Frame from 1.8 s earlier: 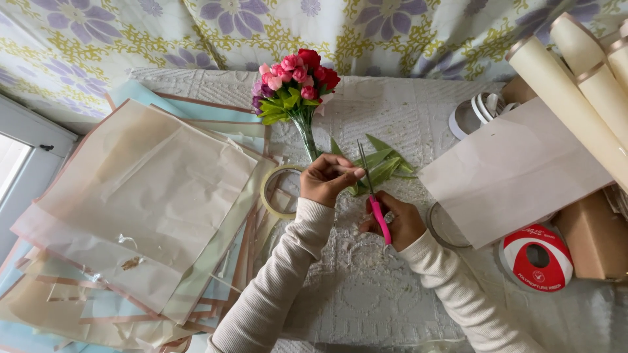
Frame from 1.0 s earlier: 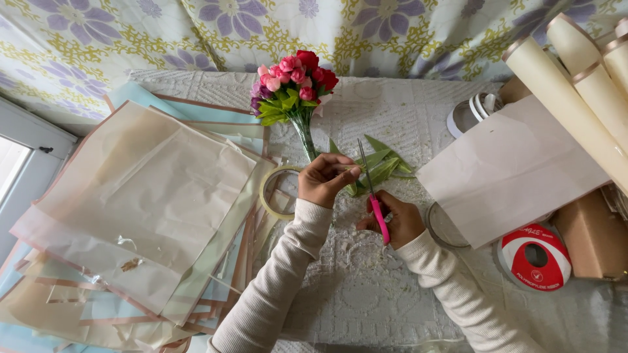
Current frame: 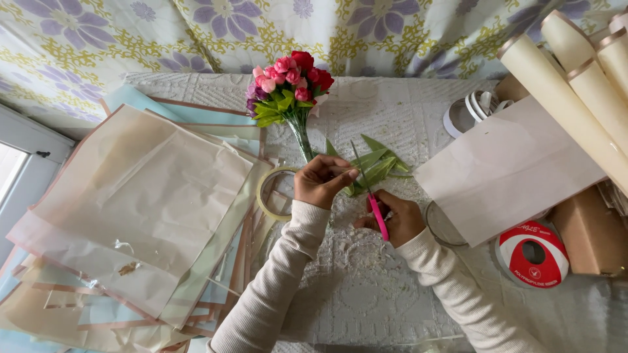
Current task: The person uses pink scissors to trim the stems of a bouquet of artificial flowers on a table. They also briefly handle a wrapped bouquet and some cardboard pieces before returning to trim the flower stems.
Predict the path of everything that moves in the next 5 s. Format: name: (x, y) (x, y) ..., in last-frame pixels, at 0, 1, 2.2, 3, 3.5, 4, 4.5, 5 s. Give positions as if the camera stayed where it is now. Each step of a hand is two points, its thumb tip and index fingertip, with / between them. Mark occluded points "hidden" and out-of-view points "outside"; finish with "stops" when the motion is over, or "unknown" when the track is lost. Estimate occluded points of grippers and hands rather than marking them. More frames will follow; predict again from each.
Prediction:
pink scissors: (371, 196) (373, 194) (436, 163) (383, 191) (382, 190) (378, 194) stops
small green leaf piece: hidden hidden (398, 169) (365, 178) (370, 181) (366, 177) (352, 169) (363, 177)
left hand: (359, 172)/(349, 164) (363, 173)/(356, 164) (399, 174)/(396, 171) (364, 176)/(362, 171) (368, 184)/(369, 178) (361, 179)/(362, 171) (345, 166)/(348, 161) (361, 177)/(360, 169)
right hand: (351, 225)/(367, 210) (351, 221)/(367, 209) (412, 175)/(424, 169) (369, 217)/(383, 190) (362, 218)/(378, 196) (357, 216)/(377, 208) (358, 219)/(374, 207) (358, 226)/(370, 199)

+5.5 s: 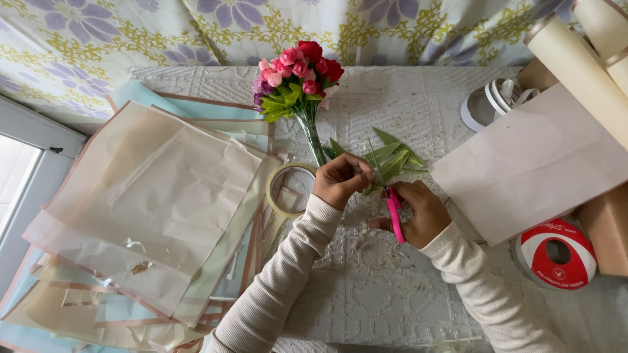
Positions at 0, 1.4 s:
left hand: (371, 177)/(370, 169) (367, 169)/(361, 159)

